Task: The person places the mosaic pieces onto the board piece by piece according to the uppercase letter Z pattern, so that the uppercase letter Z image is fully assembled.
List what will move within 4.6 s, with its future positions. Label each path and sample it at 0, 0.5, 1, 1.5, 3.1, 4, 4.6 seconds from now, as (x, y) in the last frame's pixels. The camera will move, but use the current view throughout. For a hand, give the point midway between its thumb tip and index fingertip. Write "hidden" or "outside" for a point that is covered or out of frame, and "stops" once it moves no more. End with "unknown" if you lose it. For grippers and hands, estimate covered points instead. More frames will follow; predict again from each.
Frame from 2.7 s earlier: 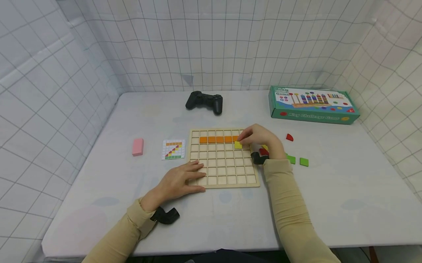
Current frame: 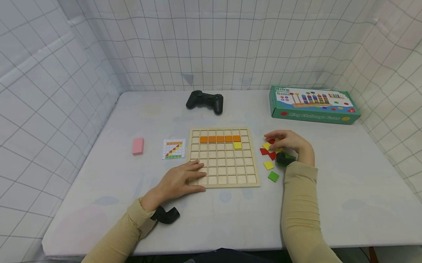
yellow square tile: (267, 146) (267, 146) (265, 144) (267, 141) (229, 153) stops
right hand: (260, 142) (259, 143) (258, 143) (258, 141) (223, 147) (258, 123) (275, 130)

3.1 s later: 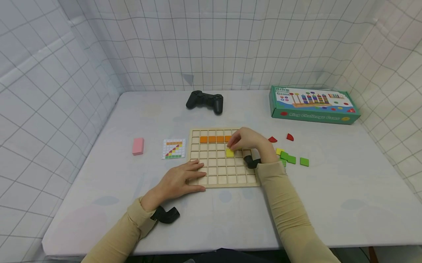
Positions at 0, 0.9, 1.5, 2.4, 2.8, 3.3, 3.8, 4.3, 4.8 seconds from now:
yellow square tile: (279, 151) (279, 151) (279, 151) (279, 151) (279, 151) (279, 150) (280, 149) (257, 148) (228, 156)
right hand: (222, 147) (258, 123) (274, 130) (269, 146) (268, 148) (269, 150) (269, 149) (250, 146) (221, 153)

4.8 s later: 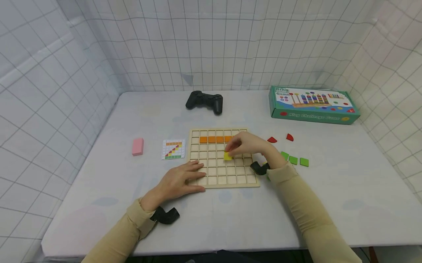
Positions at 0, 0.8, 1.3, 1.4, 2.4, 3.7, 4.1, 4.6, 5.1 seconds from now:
yellow square tile: (269, 166) (269, 166) (269, 166) (269, 166) (269, 166) (268, 165) (269, 165) (270, 166) (252, 159)
right hand: (221, 154) (217, 156) (240, 144) (247, 143) (258, 159) (261, 165) (260, 165) (262, 165) (245, 157)

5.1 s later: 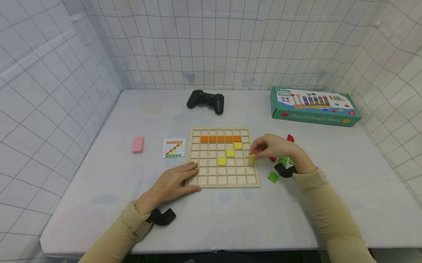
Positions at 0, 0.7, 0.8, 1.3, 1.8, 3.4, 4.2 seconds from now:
yellow square tile: (252, 159) (214, 169) stops
right hand: (245, 157) (205, 166) (205, 166) (213, 160) (241, 136) (263, 135) (265, 139)

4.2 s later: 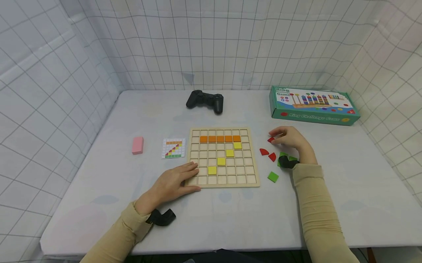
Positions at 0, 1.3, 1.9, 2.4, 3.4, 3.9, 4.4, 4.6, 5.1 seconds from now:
red quarter-circle tile: (271, 140) (237, 147) (230, 146) stops
right hand: (264, 138) (231, 145) (223, 144) (229, 140) (273, 122) (280, 125) (282, 128) (282, 129) (282, 133)

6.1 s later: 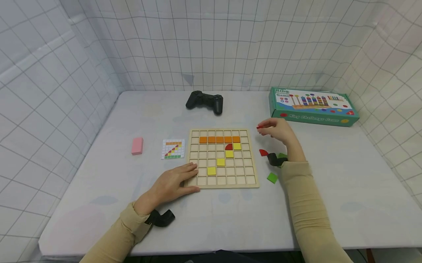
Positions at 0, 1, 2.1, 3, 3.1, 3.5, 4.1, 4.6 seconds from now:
red quarter-circle tile: (260, 127) (221, 155) stops
right hand: (252, 129) (214, 152) (248, 133) (254, 144) (254, 145) (254, 147) stops

